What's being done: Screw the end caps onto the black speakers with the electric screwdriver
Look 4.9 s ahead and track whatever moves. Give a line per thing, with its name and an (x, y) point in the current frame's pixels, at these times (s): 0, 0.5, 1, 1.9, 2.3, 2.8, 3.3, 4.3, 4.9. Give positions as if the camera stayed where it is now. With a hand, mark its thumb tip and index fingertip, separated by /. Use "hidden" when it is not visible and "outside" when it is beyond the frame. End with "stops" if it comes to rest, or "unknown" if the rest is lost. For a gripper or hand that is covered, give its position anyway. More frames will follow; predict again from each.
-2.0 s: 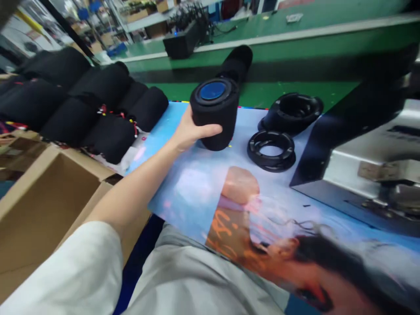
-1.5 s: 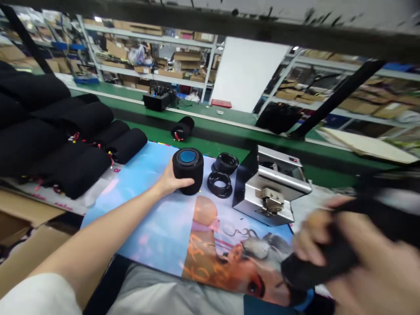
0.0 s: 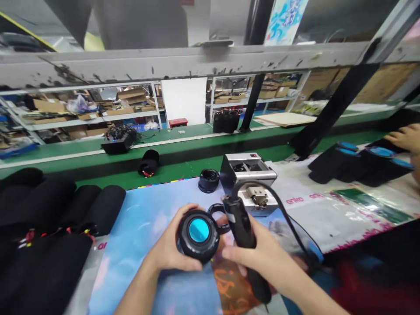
black cylindrical speaker: (198, 236) (215, 272) (217, 277) (214, 257) (211, 250) stops
black corded electric screwdriver: (247, 245) (247, 236) (285, 239) (254, 217) (253, 221) (251, 227) (248, 232) (242, 231) (281, 197)
black ring end cap: (219, 216) (219, 216) (219, 216) (229, 208) (225, 225) (219, 251) (221, 251) (220, 249) (214, 253)
left hand: (203, 276)/(197, 205) (207, 270)/(195, 226) outside/(217, 241) (239, 309)/(208, 222) (244, 306)/(210, 216) (246, 311)/(208, 220) (245, 306)/(209, 221) (246, 298)/(205, 222) (243, 288)/(206, 223)
right hand: (221, 245)/(222, 221) (225, 231)/(225, 226) (258, 227)/(261, 228) (227, 221)/(230, 204) unknown

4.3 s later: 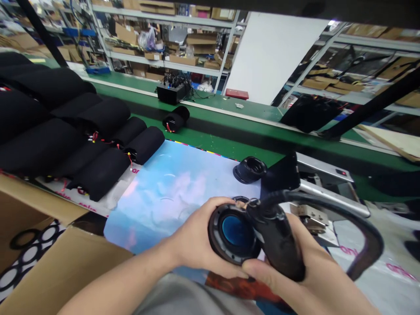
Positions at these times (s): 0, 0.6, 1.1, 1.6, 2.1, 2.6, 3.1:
black cylindrical speaker: (234, 234) (232, 235) (278, 249) (290, 242) (284, 241) (289, 242) (283, 241)
black corded electric screwdriver: (278, 239) (398, 249) outside outside hidden hidden hidden
black ring end cap: (234, 234) (232, 234) (275, 248) (286, 242) (281, 241) (287, 241) (280, 239)
left hand: (251, 293)/(237, 204) (253, 285)/(236, 206) (293, 293)/(282, 219) (309, 285)/(295, 214) (311, 287)/(287, 215) (316, 289)/(291, 217) (307, 285)/(281, 207)

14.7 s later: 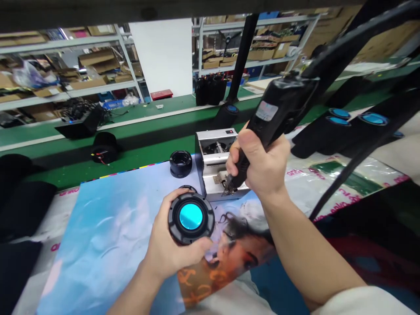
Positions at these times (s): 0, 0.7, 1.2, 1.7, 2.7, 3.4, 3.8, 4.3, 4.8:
black corded electric screwdriver: (266, 127) (261, 126) (255, 131) hidden (298, 102) hidden hidden hidden hidden
left hand: (214, 238)/(188, 193) (215, 241)/(190, 193) (211, 238)/(190, 193) (213, 240)/(189, 194) (215, 241)/(189, 194) (215, 259)/(186, 192) (210, 248)/(190, 191) (211, 236)/(195, 194) (190, 202)/(187, 193)
right hand: (233, 127)/(246, 141) (233, 119)/(246, 132) (229, 127)/(241, 137) unknown

